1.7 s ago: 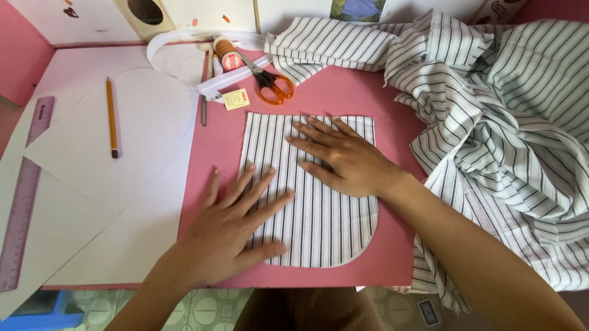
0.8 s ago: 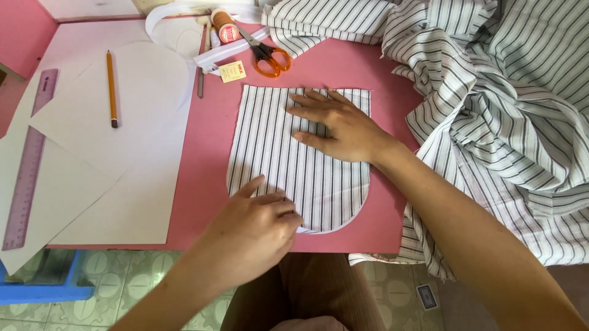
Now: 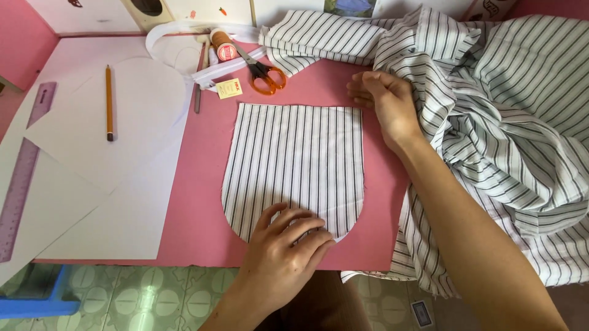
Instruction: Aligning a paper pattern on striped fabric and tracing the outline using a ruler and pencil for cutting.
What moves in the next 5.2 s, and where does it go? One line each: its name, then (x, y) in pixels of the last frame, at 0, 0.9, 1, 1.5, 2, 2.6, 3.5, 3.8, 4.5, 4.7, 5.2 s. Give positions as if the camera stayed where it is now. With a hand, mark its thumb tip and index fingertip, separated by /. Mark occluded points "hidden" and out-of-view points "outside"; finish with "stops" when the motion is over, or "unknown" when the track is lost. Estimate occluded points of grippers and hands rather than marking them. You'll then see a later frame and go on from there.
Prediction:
striped fabric piece with rounded end: (294, 171) (295, 172) (295, 172) (295, 172) (296, 174) (296, 109) hidden hidden (319, 142) (336, 122) (346, 122)
white arched paper pattern with center crease: hidden hidden hidden hidden hidden (316, 131) (294, 111) (286, 132) (190, 144) (120, 143) (120, 143)
white arched paper pattern: (110, 126) (110, 126) (110, 126) (110, 126) (110, 126) (110, 126) (110, 126) (110, 126) (110, 126) (110, 126) (28, 94)
left hand: (329, 235)/(327, 238) (335, 260)/(328, 239) (316, 261)/(327, 241) (293, 246)/(305, 226) (277, 243)/(300, 232) (262, 140)/(288, 115) (249, 81)/(240, 45) (243, 87)/(237, 46) (131, 79)/(130, 79) (85, 110)/(52, 84) outside
right hand: (364, 77)/(352, 81) (312, 119)/(305, 99) (313, 124)/(310, 105) (314, 125)/(312, 105) (314, 125)/(312, 106) (363, 85)/(324, 90) (351, 74)/(342, 76) (360, 79)/(354, 97) (365, 75)/(356, 83) (389, 70)/(374, 69) (392, 74)/(373, 78)

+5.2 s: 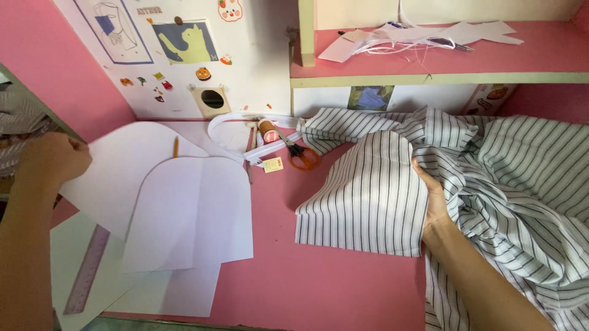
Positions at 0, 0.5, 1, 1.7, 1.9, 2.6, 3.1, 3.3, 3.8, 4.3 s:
striped fabric piece with rounded end: (368, 198) (332, 235) (384, 254) hidden hidden hidden hidden (348, 148) (317, 249) (320, 243)
white arched paper pattern: (120, 170) (230, 105) (317, 220) (332, 233) (333, 233) (338, 227) (327, 207) (325, 182) (360, 195) hidden
left hand: (76, 150)/(78, 160) (157, 122)/(159, 118) (257, 215)/(264, 203) (272, 214)/(266, 209) (298, 187)/(282, 178) (308, 179)/(305, 168) (295, 164)/(296, 150) (291, 149)/(299, 142) (273, 295)/(290, 304) (263, 202)/(272, 193)
right hand: (404, 161)/(389, 161) (369, 182)/(365, 192) (386, 177)/(380, 193) (364, 195)/(366, 186) (369, 196)/(368, 185) (352, 183)/(354, 180) (370, 166)/(382, 146) (395, 158)/(402, 147) (389, 307)/(381, 295) (379, 207)/(377, 195)

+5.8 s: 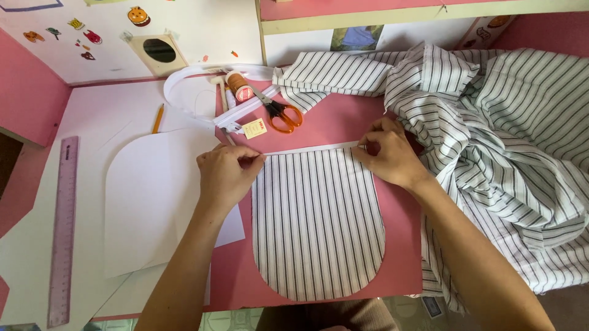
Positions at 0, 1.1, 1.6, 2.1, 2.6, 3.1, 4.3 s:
right hand: (355, 153)/(360, 154) (354, 145)/(363, 149) (355, 144)/(364, 141) (316, 189)/(305, 169) (325, 279)/(299, 250) (369, 310)/(341, 268) (394, 319)/(370, 300)

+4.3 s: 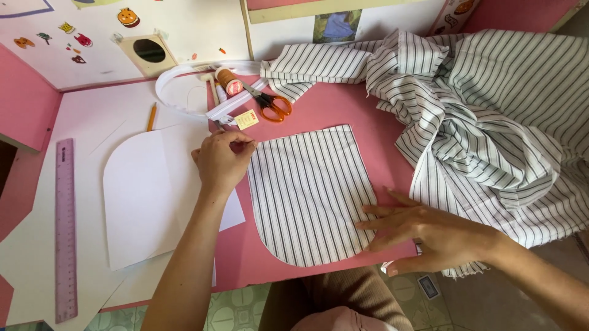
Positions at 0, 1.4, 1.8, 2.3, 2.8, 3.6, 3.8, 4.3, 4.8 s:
left hand: (253, 143)/(252, 145) (261, 149)/(247, 141) (257, 149)/(245, 143) (258, 150)/(246, 142) (256, 141)/(257, 126) (281, 239)/(295, 243) (286, 254)/(289, 250) (266, 136)/(265, 108) (273, 131)/(273, 124)
right hand: (389, 275)/(366, 260) (297, 175)/(297, 136) (297, 175)/(297, 136) (298, 175)/(297, 137) (304, 156)/(310, 111) (342, 130)/(339, 107) (340, 136)/(340, 108) (339, 136)/(338, 105) (332, 135)/(333, 109)

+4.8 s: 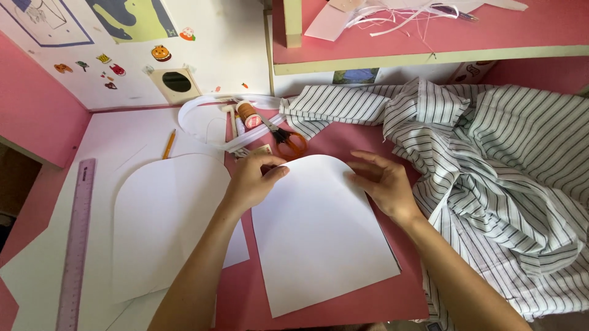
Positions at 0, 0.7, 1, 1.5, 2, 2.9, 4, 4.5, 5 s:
orange pencil: (169, 144) (169, 144) (168, 141) (223, 105) (353, 192) (350, 214) (443, 188) stops
translucent purple ruler: (76, 250) (76, 250) (76, 250) (76, 250) (76, 250) (92, 239) (367, 232) (377, 233) (376, 234)
left hand: (287, 170)/(287, 163) (229, 139)/(229, 138) (168, 147)/(161, 150) (219, 113)/(223, 106) (329, 189)/(338, 180) (96, 204)/(80, 203) (378, 250)/(357, 186) (384, 246)/(358, 177) (384, 263)/(356, 176)
right hand: (346, 180)/(349, 154) (324, 198)/(323, 168) (324, 197)/(322, 166) (333, 184)/(339, 156) (347, 186)/(346, 175) (329, 196)/(325, 180) (412, 155)/(375, 165) (405, 168)/(397, 176) (402, 167)/(395, 178)

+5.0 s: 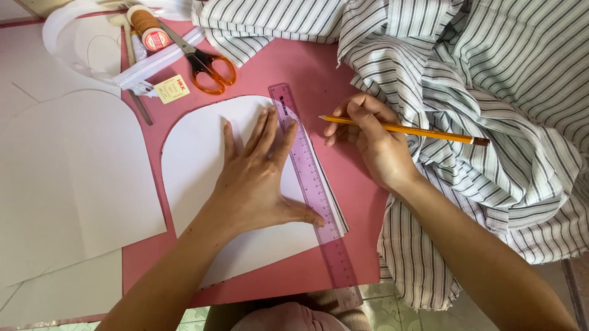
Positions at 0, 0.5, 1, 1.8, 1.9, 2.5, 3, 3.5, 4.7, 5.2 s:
orange pencil: (404, 130) (399, 137) (388, 136) (392, 136) (393, 139) (396, 136) (412, 125) (405, 148) (419, 204) (418, 204)
right hand: (350, 105)/(341, 120) (335, 119)/(350, 122) (327, 116)/(338, 132) (336, 106)/(327, 127) (335, 111)/(334, 131) (327, 114)/(339, 134) (333, 116)/(342, 159) (325, 169)/(338, 177) (343, 207)/(378, 222) (342, 209)/(376, 225)

